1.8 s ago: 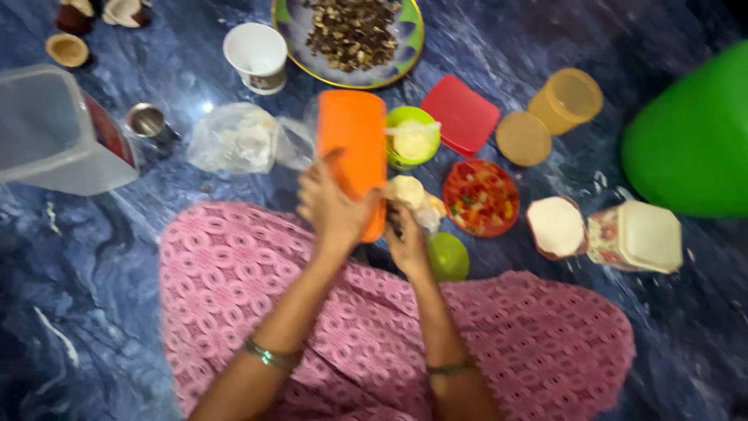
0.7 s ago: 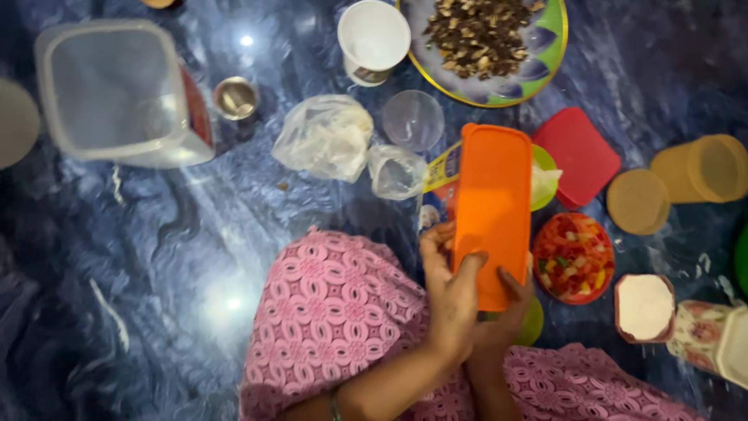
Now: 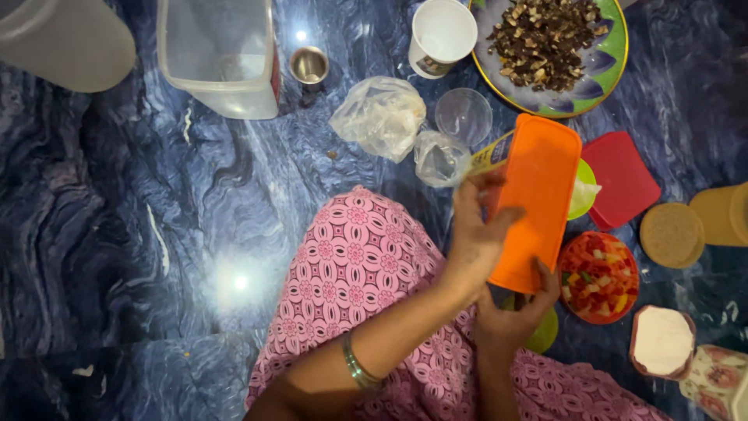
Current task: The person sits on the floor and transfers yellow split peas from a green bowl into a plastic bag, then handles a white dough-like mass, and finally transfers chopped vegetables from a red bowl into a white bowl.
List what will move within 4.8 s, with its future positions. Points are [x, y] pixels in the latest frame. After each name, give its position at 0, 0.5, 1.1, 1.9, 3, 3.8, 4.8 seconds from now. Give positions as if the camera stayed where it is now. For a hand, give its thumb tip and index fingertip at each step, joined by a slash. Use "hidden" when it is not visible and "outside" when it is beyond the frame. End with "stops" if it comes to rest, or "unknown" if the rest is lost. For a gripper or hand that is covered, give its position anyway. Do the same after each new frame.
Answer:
blue box with orange lid: [533, 203] [532, 208] [545, 237] [77, 241] [157, 249] stops
knotted pouch of pale yellow flour: [584, 194] [584, 194] [584, 194] [584, 194] [584, 194] [593, 191] [496, 189]
knotted pouch of cream flour: [518, 230] [518, 230] [518, 230] [518, 230] [518, 230] [518, 230] [470, 228]
knotted pouch of orange-yellow grains: [550, 266] [550, 266] [550, 266] [550, 266] [550, 266] [547, 259] [495, 235]
left hand: [524, 209]/[501, 172] [521, 223]/[512, 200] [498, 215]/[492, 204] [90, 304]/[18, 209] [598, 259]/[611, 192] [591, 186]/[598, 170] [497, 213]/[505, 199]
right hand: [479, 278]/[537, 265] [503, 277]/[546, 270] [590, 329]/[657, 328] outside/[189, 371] [587, 259]/[592, 252] [552, 264]/[564, 256] [512, 261]/[529, 231]

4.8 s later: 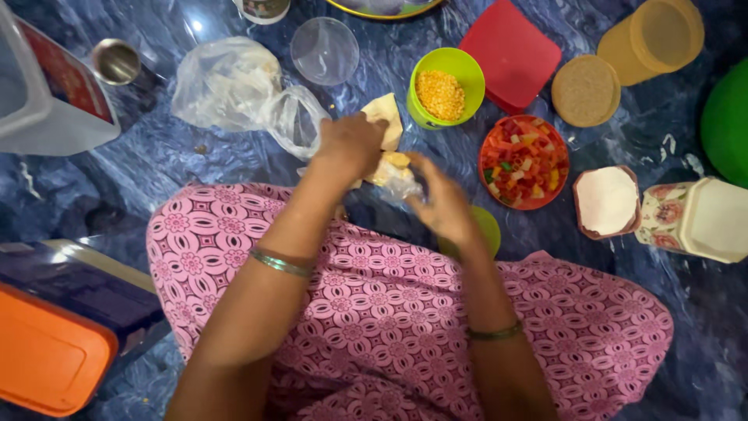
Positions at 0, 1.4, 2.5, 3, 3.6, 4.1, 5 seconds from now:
lime green jar of split peas: [445, 89] [442, 85] [429, 82] [408, 90] [31, 221] [7, 268] [51, 273]
round lime green lid: [477, 232] [441, 177] [430, 73] [402, 82] outside [2, 268] [47, 271]
knotted pouch of pale yellow flour: [382, 119] [341, 90] stops
knotted pouch of cream flour: [372, 173] [299, 161] stops
knotted pouch of orange-yellow grains: [395, 171] [347, 157] stops
left hand: [376, 150]/[382, 131] [402, 143]/[415, 114] [420, 91]/[402, 74] [414, 85]/[397, 65] outside outside [86, 288]/[38, 304]
right hand: [410, 194]/[416, 156] [419, 192]/[455, 160] [406, 111]/[419, 41] [385, 111]/[408, 37] outside outside [251, 144]/[259, 134]

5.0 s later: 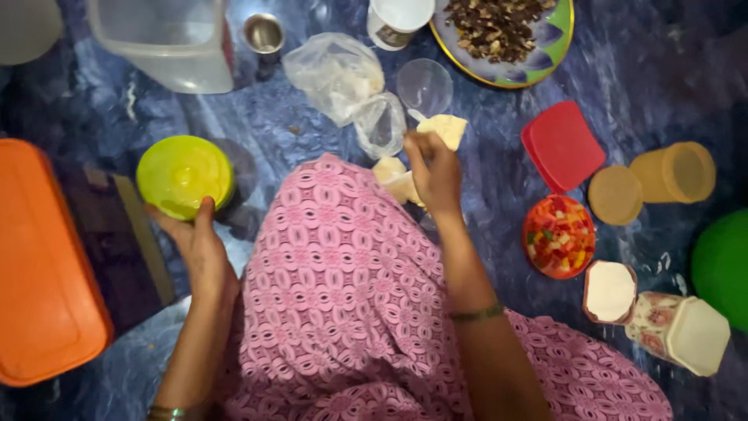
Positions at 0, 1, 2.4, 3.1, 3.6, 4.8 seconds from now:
lime green jar of split peas: [188, 179] [194, 159] stops
round lime green lid: [183, 177] [187, 157] stops
large clear container with red label: [164, 37] [164, 37] [425, 41] [487, 150] [454, 128] [227, 14]
left hand: [208, 204]/[152, 201] [442, 57]/outside [486, 83]/[504, 55] [502, 191]/[518, 184] [492, 181]/[514, 169] [350, 71]/[325, 27]
right hand: [408, 144]/[410, 139] [441, 215]/[455, 203] [451, 210]/[460, 196] [440, 211]/[461, 197] [448, 214]/[466, 200] [449, 220]/[459, 203]

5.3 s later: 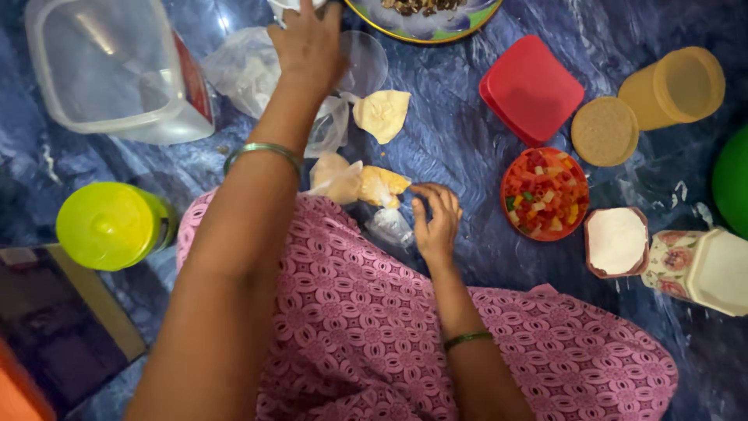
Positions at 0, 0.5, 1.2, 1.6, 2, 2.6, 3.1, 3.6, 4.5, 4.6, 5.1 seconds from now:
white plastic cup: [297, 9] [348, 17] [426, 30] [494, 138] stops
red bowl of colorful pieces: [545, 194] [545, 194] [545, 194] [545, 194] [540, 199] [521, 200] [504, 211] [491, 216] [442, 216] [440, 211] [441, 200]
left hand: [349, 66]/[339, 5] [311, 31]/[305, 15] [418, 61]/[419, 60] [482, 167]/[486, 165] [479, 180]/[493, 168] [482, 215]/[476, 173] [474, 209]/[470, 193] [446, 194]/[457, 203] [385, 207]/[403, 197] [384, 203]/[402, 194] [387, 198]/[404, 187]
right hand: [413, 199]/[414, 190] [405, 201]/[415, 192] [460, 185]/[467, 170] [597, 203]/[608, 187] [591, 206]/[596, 190] [557, 220]/[558, 206] [546, 226]/[549, 222] [539, 222]/[541, 215] [489, 246]/[489, 213] [482, 242]/[475, 210] [474, 207]/[467, 189]

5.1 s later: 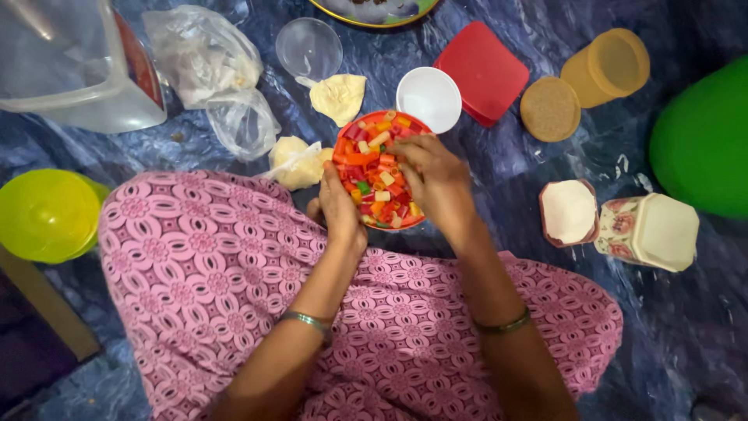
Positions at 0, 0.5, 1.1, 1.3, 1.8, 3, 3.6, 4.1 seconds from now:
white plastic cup: [428, 101] [428, 101] [428, 101] [428, 101] [428, 101] [428, 101] [428, 101] [445, 119]
red bowl of colorful pieces: [383, 170] [377, 178] [373, 176] [375, 172] [378, 174] [379, 187] [385, 188] [379, 182]
left hand: [325, 168]/[345, 158] [315, 183]/[332, 170] [314, 180]/[331, 167] [313, 179]/[327, 167] [319, 181]/[337, 167] [316, 197]/[329, 190] [324, 194]/[341, 190] [317, 190]/[336, 177]
right hand: [402, 166]/[393, 147] [438, 106]/[435, 94] [447, 89]/[434, 79] [442, 97]/[432, 87] [391, 194]/[378, 145] [452, 108]/[445, 94] [459, 107]/[435, 92] [435, 134]/[425, 113]

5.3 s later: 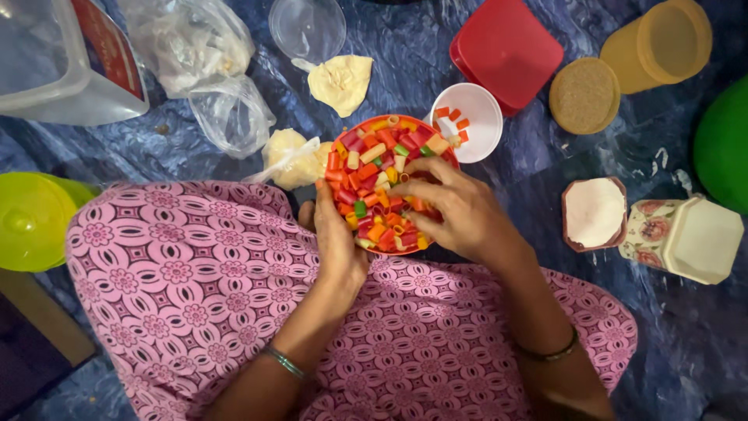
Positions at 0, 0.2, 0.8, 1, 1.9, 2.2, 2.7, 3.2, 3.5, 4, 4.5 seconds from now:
left hand: [319, 185]/[347, 169] [319, 183]/[345, 168] [319, 201]/[332, 194] [321, 198]/[340, 185] [324, 197]/[345, 187] [325, 193]/[342, 186] [337, 177]/[360, 169] [336, 176]/[358, 166] [336, 177]/[358, 168] [334, 182]/[352, 169] [328, 187]/[344, 173]
right hand: [408, 220]/[394, 190] [412, 205]/[397, 187] [486, 124]/[482, 107] [484, 122]/[484, 107] [486, 123]/[464, 106] [474, 127]/[459, 110] [408, 186]/[390, 152] [404, 185]/[391, 166] [408, 183]/[392, 167] [436, 162]/[431, 138] [495, 116]/[489, 97]

